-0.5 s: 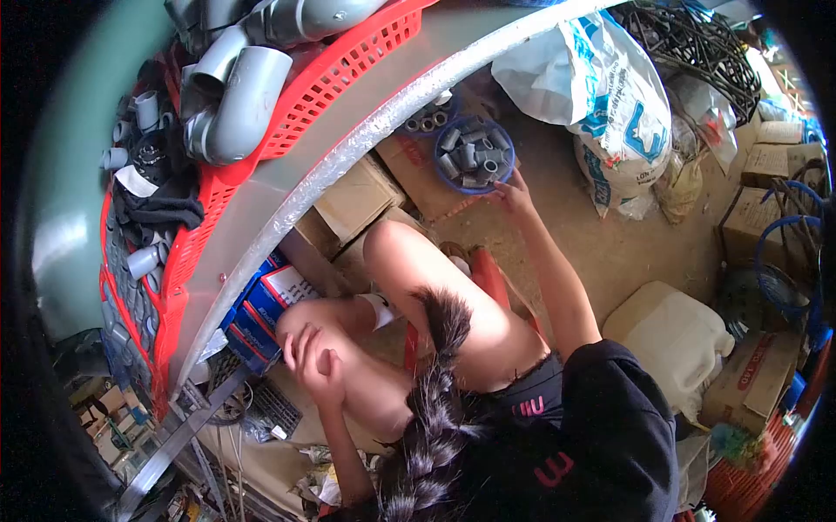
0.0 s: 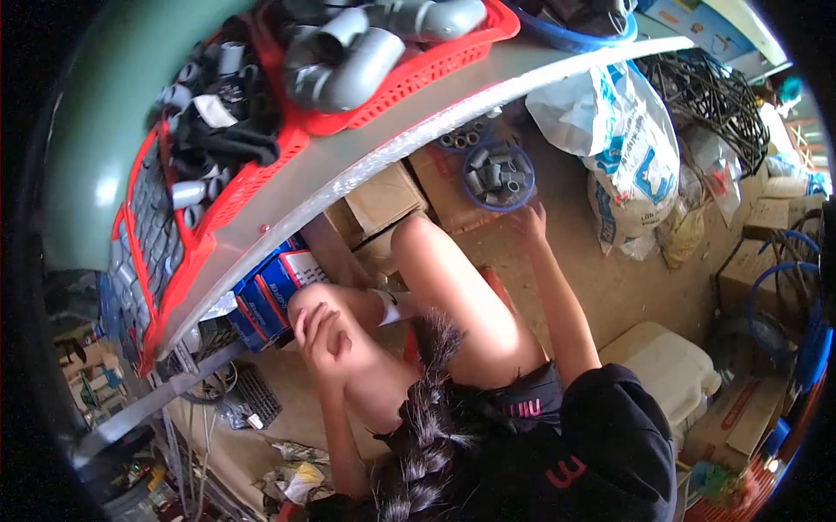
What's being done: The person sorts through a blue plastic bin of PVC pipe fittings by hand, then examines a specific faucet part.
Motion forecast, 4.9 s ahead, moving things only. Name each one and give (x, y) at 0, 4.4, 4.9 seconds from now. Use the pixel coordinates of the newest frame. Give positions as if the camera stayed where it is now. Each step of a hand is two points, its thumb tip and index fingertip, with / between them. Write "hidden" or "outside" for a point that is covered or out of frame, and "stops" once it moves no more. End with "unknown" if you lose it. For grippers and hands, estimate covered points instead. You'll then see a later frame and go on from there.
black cloth with white band: (227, 133) (227, 133) (190, 122)
left hand: (341, 335)/(336, 315) outside (347, 355)/(292, 340)
right hand: (523, 205)/(536, 199) (461, 307)/(461, 255) (200, 134)/(185, 123)

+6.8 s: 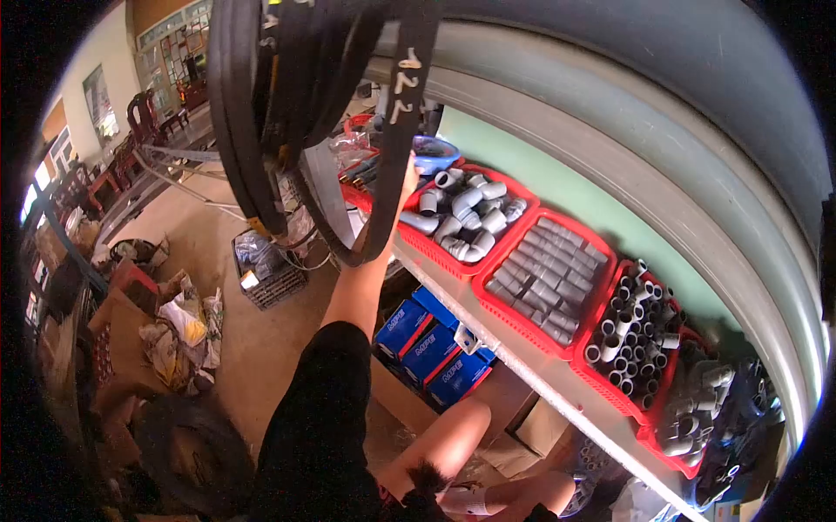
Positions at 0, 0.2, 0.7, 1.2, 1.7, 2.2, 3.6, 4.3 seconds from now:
blue round basket for brass-threaded elbows: (428, 154) (423, 150) (437, 197) (403, 390) (424, 356) (433, 353) stops
gray PVC elbow with brass thread: hidden hidden (412, 182) (412, 182) (412, 182) (409, 357) outside outside
left hand: (414, 164)/(401, 152) (413, 167)/(402, 154) (427, 223)/(409, 217) (372, 423)/(361, 418) (410, 382)/(406, 380) (413, 353)/(404, 337) outside outside

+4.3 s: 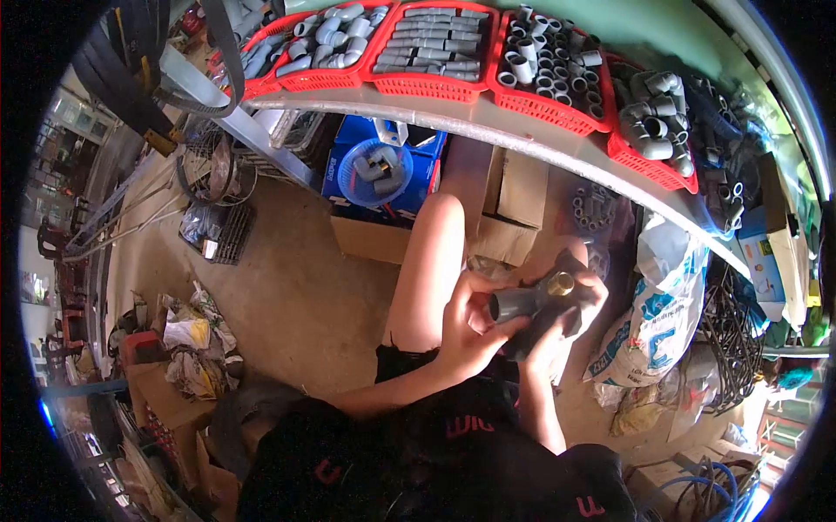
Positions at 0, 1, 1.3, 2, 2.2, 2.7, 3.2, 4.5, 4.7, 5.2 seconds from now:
black cloth with white band: (555, 311) (562, 342) (524, 358) (502, 356) (514, 352) (534, 319) (530, 318) (458, 318) (490, 312) (530, 310)
gray PVC elbow with brass thread: (525, 299) (578, 396) (561, 389) (538, 342) (525, 332) (504, 319) (502, 308) (371, 246) (309, 175) (337, 157)
left hand: (521, 318)/(498, 288) (513, 348)/(533, 332) (478, 308)/(516, 321) (516, 342)/(513, 302) (483, 317)/(494, 284) (497, 325)/(504, 294) (494, 316)/(490, 277) (338, 243)/(359, 242) (308, 180)/(309, 174) (340, 169)/(336, 154)
right hand: (565, 291)/(576, 276) (553, 320)/(572, 316) (511, 365)/(536, 335) (497, 334)/(527, 296) (492, 340)/(528, 302) (521, 311)/(539, 296) (514, 309)/(531, 290) (455, 300)/(436, 296) (488, 294)/(467, 285) (544, 292)/(518, 283)

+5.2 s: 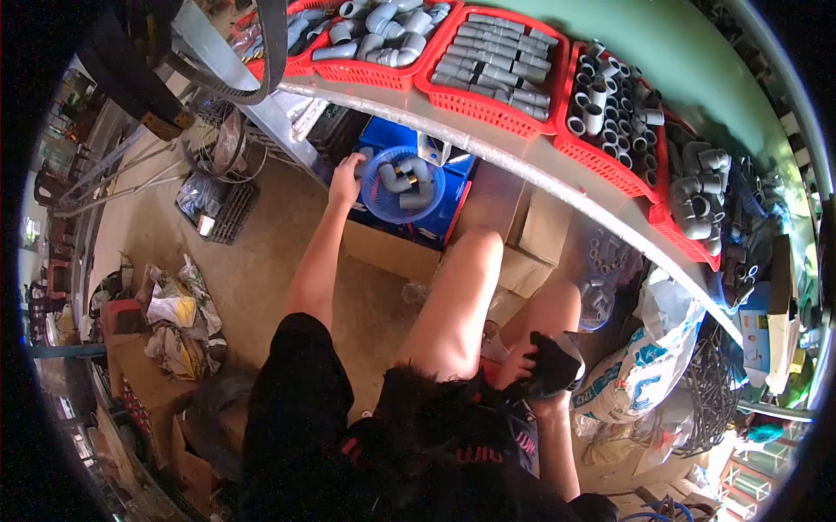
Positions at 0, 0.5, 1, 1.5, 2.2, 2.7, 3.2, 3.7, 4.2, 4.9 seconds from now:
black cloth with white band: (550, 365) (536, 347) (555, 350) (561, 356) (575, 375) (614, 366) (554, 357) (569, 361) (557, 363) (556, 368)
gray PVC elbow with brass thread: (391, 179) (395, 180) (397, 184) (534, 342) (542, 372) (564, 353) (535, 352) (517, 314) (523, 356) (513, 372)
left hand: (365, 173)/(363, 156) (392, 186)/(396, 178) (398, 177)/(406, 179) (542, 353)/(535, 327) (560, 375)/(549, 353) (577, 328)/(567, 330) (545, 369)/(547, 344) (487, 302)/(517, 276) (525, 380)/(528, 342) (524, 394)/(529, 354)
right hand: (566, 350)/(543, 337) (565, 346)/(541, 327) (570, 357)/(561, 329) (550, 353)/(565, 327) (575, 366)/(577, 348) (584, 366)/(617, 327) (574, 327)/(565, 321) (570, 366)/(588, 321) (536, 388)/(563, 356) (546, 382)/(568, 366)

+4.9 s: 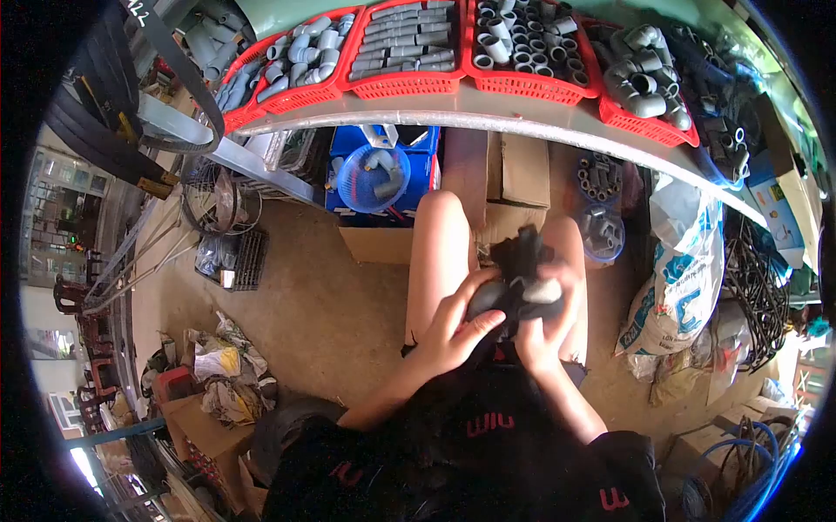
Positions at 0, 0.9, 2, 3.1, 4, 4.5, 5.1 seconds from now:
black cloth with white band: (526, 279) (508, 270) (540, 276) (533, 333) (522, 340) (509, 299) (558, 305)
gray PVC elbow with brass thread: (487, 298) (481, 297) (511, 292) (528, 297) (513, 317) (428, 231) (329, 172)
left hand: (502, 316)/(499, 275) (469, 292)/(462, 272) (463, 254)/(489, 248) (499, 288)/(533, 267) (528, 334)/(518, 284) (403, 224)/(429, 233) (333, 175)/(329, 182)
right hand: (523, 298)/(537, 273) (506, 292)/(519, 260) (538, 312)/(536, 295) (540, 291)/(522, 273) (526, 292)/(500, 298) (523, 285)/(501, 287) (581, 298)/(555, 295)

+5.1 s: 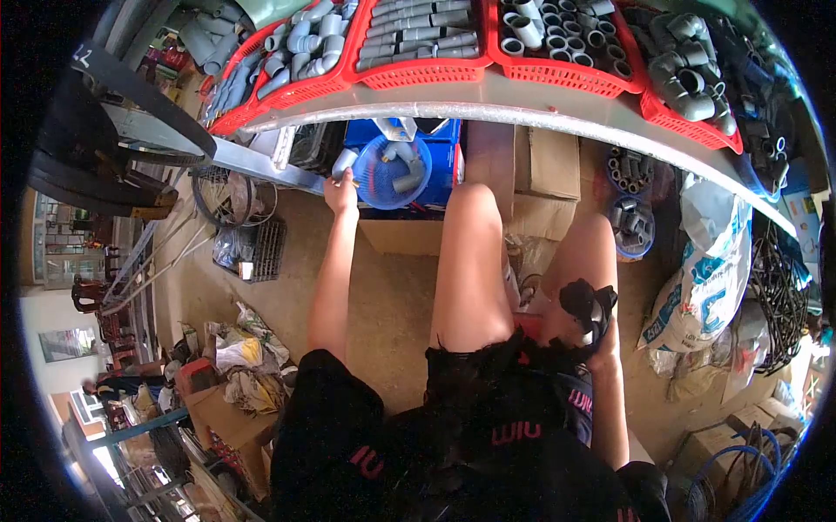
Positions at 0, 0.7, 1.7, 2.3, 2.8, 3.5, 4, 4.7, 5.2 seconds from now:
black cloth with white band: (587, 311) (585, 307) (583, 306) (577, 306) (532, 290) (568, 329) (543, 323) (539, 339) (585, 315)
gray PVC elbow with brass thread: (401, 151) (401, 151) (411, 153) (375, 172) (509, 328) (527, 309) (519, 326) (534, 315) (547, 330)
left hand: (348, 168)/(344, 175) (348, 155)/(343, 161) (402, 159)/(412, 140) (390, 177)/(375, 169) (510, 333)/(514, 308) (522, 319)/(534, 296) (495, 314)/(519, 283) (522, 297)/(541, 308) (546, 297)/(562, 284)
right hand: (611, 305)/(584, 300) (607, 303)/(583, 296) (607, 295)/(584, 289) (606, 330)/(592, 280) (531, 295)/(539, 276) (568, 341)/(579, 318) (526, 341)/(547, 316) (529, 353)/(548, 307) (589, 326)/(591, 288)

